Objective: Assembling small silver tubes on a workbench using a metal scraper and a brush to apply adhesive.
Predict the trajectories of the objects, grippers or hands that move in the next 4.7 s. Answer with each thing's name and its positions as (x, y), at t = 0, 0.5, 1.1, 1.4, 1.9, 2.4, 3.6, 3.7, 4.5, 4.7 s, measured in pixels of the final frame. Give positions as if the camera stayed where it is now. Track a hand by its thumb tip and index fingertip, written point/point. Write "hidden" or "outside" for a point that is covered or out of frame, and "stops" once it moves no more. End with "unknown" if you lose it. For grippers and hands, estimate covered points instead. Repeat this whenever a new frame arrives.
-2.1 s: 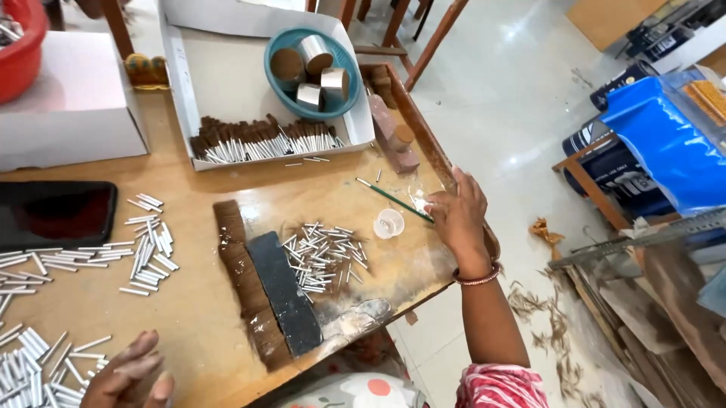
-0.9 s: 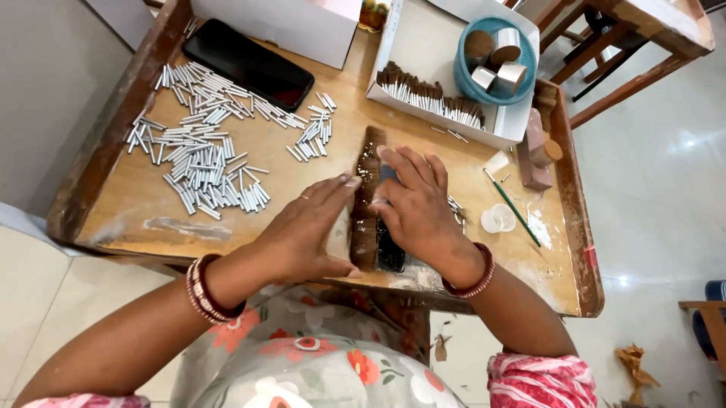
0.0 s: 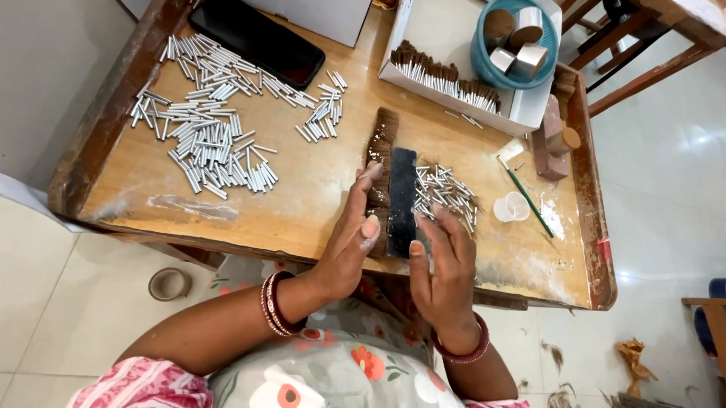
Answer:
small silver tube: hidden hidden hidden hidden hidden hidden (420, 252) (421, 254) (423, 269) (410, 271)
small tuft of brown bristles: hidden hidden hidden (404, 246) (407, 251) (456, 255) (431, 259) (432, 264) (414, 261) (419, 263)
left hand: (371, 225)/(372, 167) (356, 216)/(339, 166) (377, 239)/(374, 228) (389, 245)/(382, 224) (405, 254)/(397, 260) (269, 141)/(270, 130) (407, 240)/(409, 243) (406, 241)/(409, 244) (412, 261)/(410, 263) (410, 260)/(412, 261)
right hand: (411, 246)/(417, 215) (378, 236)/(383, 225) (388, 232)/(393, 225) (416, 248)/(424, 238) (404, 254)/(410, 250) (450, 253)/(451, 247) (436, 267)/(439, 256) (436, 270)/(444, 259) (422, 268)/(438, 264) (421, 265)/(431, 261)

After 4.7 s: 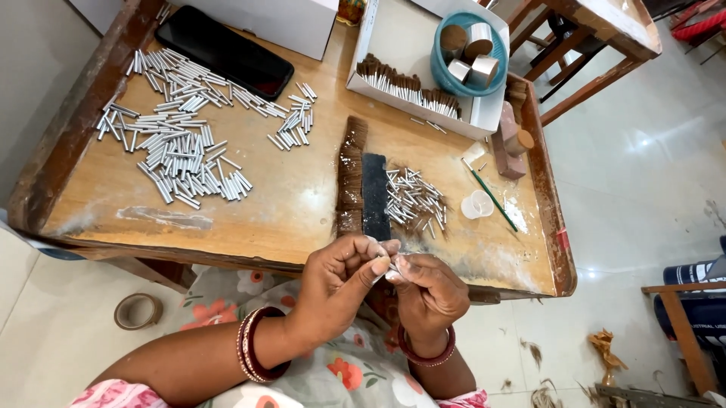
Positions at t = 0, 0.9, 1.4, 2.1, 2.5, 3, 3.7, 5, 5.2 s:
small tuft of brown bristles: hidden hidden hidden (376, 258) (378, 256) (379, 266) (427, 250) (404, 259) (402, 260)
left hand: (381, 263)/(383, 263) (365, 249)/(355, 188) (333, 253)/(332, 220) (363, 256)/(354, 256) (374, 259)/(364, 266) (373, 264)/(363, 267) (318, 178)/(326, 168) (381, 247)/(384, 246) (382, 251)/(385, 252)
right hand: (393, 267)/(403, 263) (382, 249)/(391, 238) (348, 246)/(352, 245) (384, 259)/(389, 254) (370, 271)/(380, 249) (383, 262)/(386, 257) (411, 248)/(413, 244) (395, 273)/(415, 257) (401, 262)/(416, 257)

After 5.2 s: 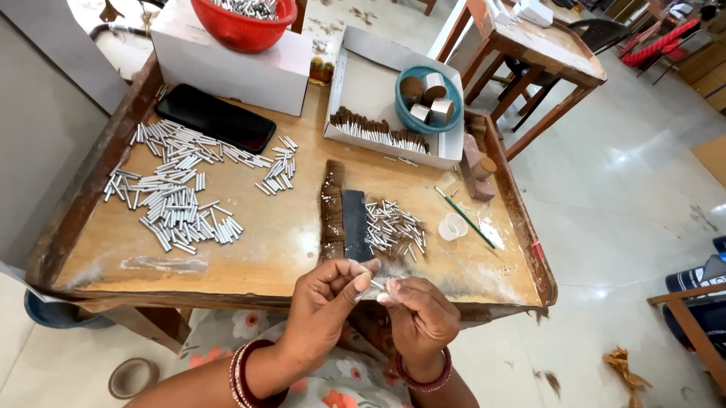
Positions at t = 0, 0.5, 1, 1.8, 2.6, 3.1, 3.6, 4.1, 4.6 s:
small silver tube: (375, 284) (374, 287) (372, 286) (367, 246) stops
left hand: (364, 282)/(368, 283) (365, 284)/(372, 282) (367, 283)/(372, 282) (283, 227)/(273, 204) (289, 229)/(283, 211) stops
right hand: (382, 290)/(395, 284) (381, 290)/(392, 286) (379, 286)/(391, 287) (541, 162)/(626, 146) (427, 256)/(436, 245) stops

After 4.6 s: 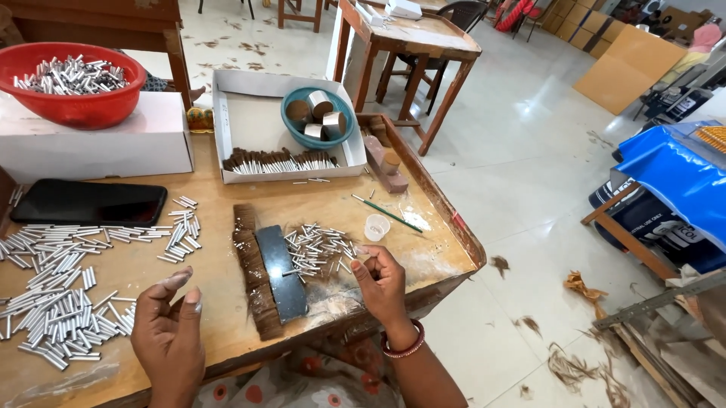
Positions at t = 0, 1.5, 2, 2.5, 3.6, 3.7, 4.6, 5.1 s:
small tuft of brown bristles: hidden hidden hidden (308, 313) (334, 324) (337, 321) (319, 318) (319, 329)
left hand: (194, 295)/(180, 280) (271, 334)/(230, 286) (255, 350)/(243, 319) (266, 346)/(262, 337) (128, 321)/(140, 305) (94, 315)/(98, 306) (293, 317)/(300, 314) (294, 326)/(301, 322)
right hand: (354, 262)/(359, 252) (292, 333)/(292, 314) (269, 337)/(274, 333) (300, 313)/(303, 305) (322, 328)/(328, 318) (324, 326)/(331, 317) (331, 323)/(331, 316) (316, 333)/(330, 323)

